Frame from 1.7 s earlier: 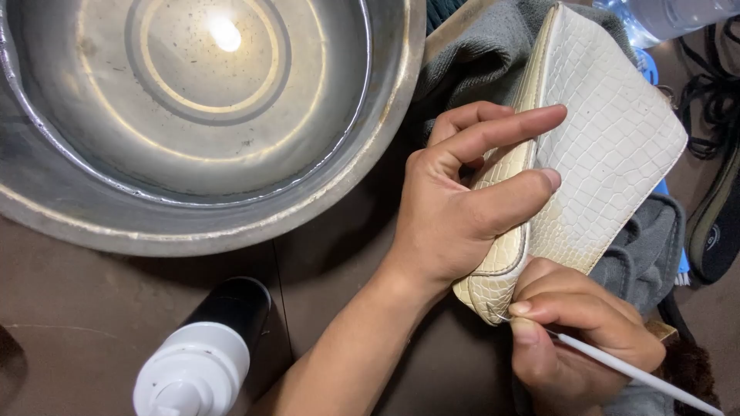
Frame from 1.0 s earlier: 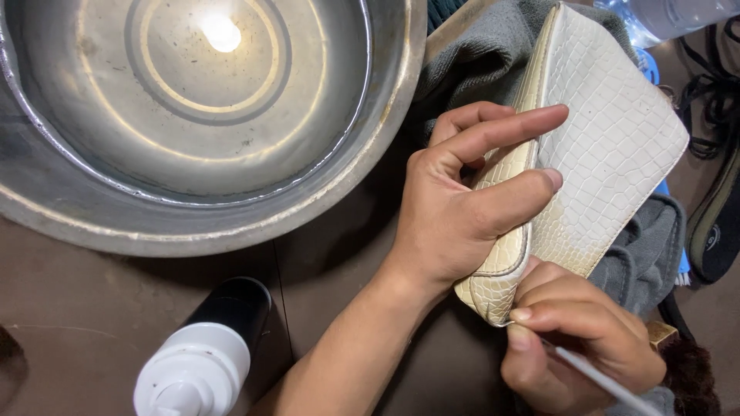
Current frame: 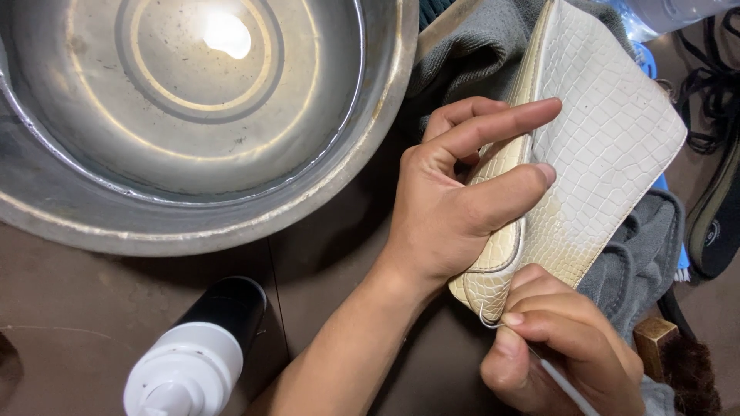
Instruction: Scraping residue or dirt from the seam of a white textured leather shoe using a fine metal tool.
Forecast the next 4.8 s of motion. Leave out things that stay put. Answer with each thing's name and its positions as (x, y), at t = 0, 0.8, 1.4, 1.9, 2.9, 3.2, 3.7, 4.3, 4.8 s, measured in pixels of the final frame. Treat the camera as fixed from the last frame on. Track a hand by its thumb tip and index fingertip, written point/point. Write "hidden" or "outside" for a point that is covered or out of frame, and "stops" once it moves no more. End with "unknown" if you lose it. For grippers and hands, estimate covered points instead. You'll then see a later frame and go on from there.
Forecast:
metal pick with white handle: (567, 387) (567, 387) (570, 387) (569, 387) (546, 391) (537, 390) (524, 389) stops
right hand: (497, 338)/(513, 319) (496, 337)/(512, 319) (500, 340)/(514, 320) (499, 339)/(513, 319) (488, 339)/(503, 321) (490, 334)/(499, 324) (483, 331)/(487, 331) stops

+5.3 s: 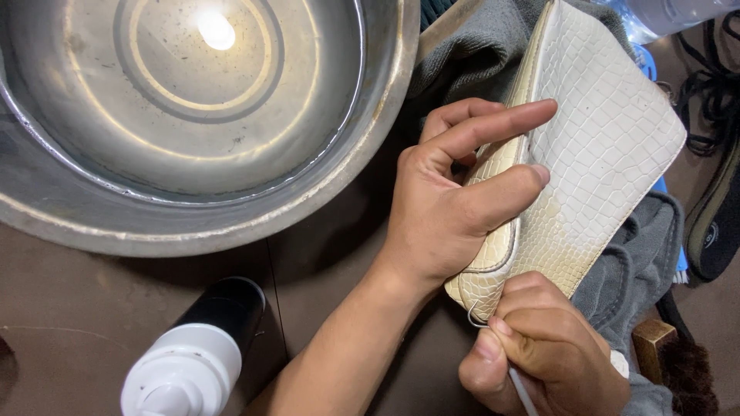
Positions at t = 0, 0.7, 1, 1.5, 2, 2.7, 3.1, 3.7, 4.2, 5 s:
metal pick with white handle: (521, 391) (523, 391) (522, 391) (522, 391) (523, 391) (523, 390) (522, 390) (523, 390) (550, 389) (549, 393)
left hand: (534, 173)/(539, 111) (533, 175)/(540, 109) (533, 173)/(538, 109) (532, 177)/(539, 110) (532, 175)/(539, 110) (532, 176)/(539, 109) (533, 174)/(537, 109) (531, 173)/(538, 109) (534, 173)/(539, 109) (566, 177)/(561, 113)
right hand: (484, 336)/(492, 345) (483, 331)/(492, 338) (482, 335)/(489, 335) (482, 334)/(490, 333) (481, 333)/(491, 334) (481, 334)/(493, 337) (480, 331)/(489, 335) (482, 332)/(489, 334) (489, 334)/(503, 336) (501, 335)/(515, 342)

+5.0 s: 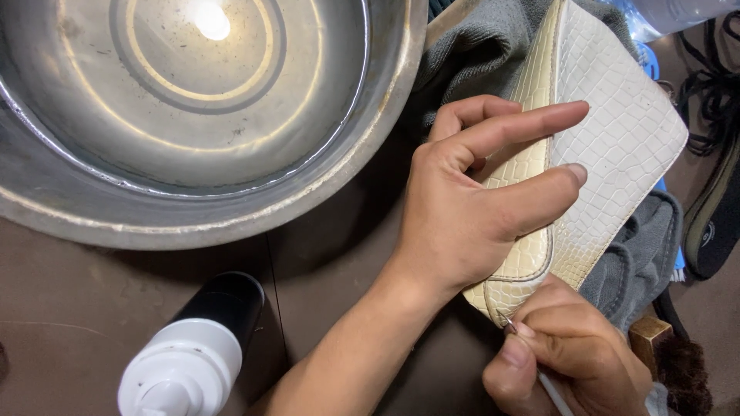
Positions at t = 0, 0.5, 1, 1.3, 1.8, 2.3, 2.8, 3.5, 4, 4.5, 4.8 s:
white and cream crocodile-textured leather bag: (576, 148) (576, 148) (575, 148) (574, 149) (576, 149) (576, 148) (576, 150) (575, 149) (587, 177) (643, 149) (602, 195)
metal pick with white handle: (553, 393) (551, 393) (550, 392) (547, 393) (546, 393) (547, 393) (550, 393) (566, 397) (688, 294) (428, 81) (707, 2)
left hand: (573, 175)/(570, 110) (567, 174)/(566, 108) (565, 174)/(564, 109) (563, 175)/(563, 107) (563, 175)/(563, 107) (561, 174)/(562, 109) (562, 175)/(563, 110) (562, 173)/(563, 108) (575, 202)/(574, 153) (567, 206)/(556, 152) (617, 213)/(570, 139)
right hand: (504, 334)/(518, 341) (503, 344)/(510, 342) (502, 343)/(509, 337) (496, 339)/(504, 345) (499, 339)/(504, 340) (497, 337)/(506, 337) (502, 343)/(511, 335) (513, 340)/(525, 342) (555, 233)/(638, 252) (410, 105)/(401, 97) (599, 24)/outside

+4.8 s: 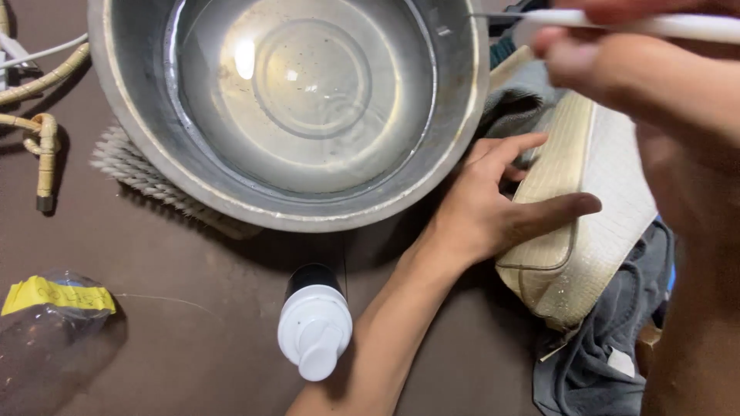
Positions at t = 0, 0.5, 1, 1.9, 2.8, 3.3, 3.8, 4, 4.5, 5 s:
white and cream crocodile-textured leather bag: (578, 191) (543, 177) (524, 159) (534, 152) stops
metal pick with white handle: (647, 23) (623, 332) (597, 390) (591, 405) (583, 397) stops
left hand: (588, 206)/(549, 141) (517, 202)/(491, 145) (529, 185)/(528, 151) (541, 230)/(527, 145) (543, 227)/(519, 138) (545, 226)/(517, 140) (542, 226)/(516, 143) (544, 225)/(514, 140) stops
right hand: (561, 42)/(591, 13) (594, 325)/(605, 307) (548, 340)/(578, 345) (565, 360)/(555, 328) (555, 358)/(547, 325) (555, 358)/(551, 324) (561, 358)/(552, 325) (560, 357)/(549, 326) stops

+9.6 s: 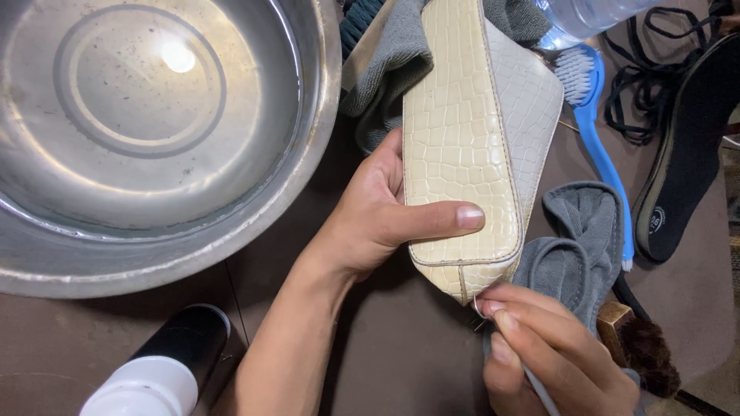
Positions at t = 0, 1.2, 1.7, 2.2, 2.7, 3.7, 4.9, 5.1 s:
right hand: (501, 341)/(497, 319) (503, 339)/(497, 319) (493, 340)/(492, 320) (506, 355)/(506, 331) (500, 343)/(499, 326) stops

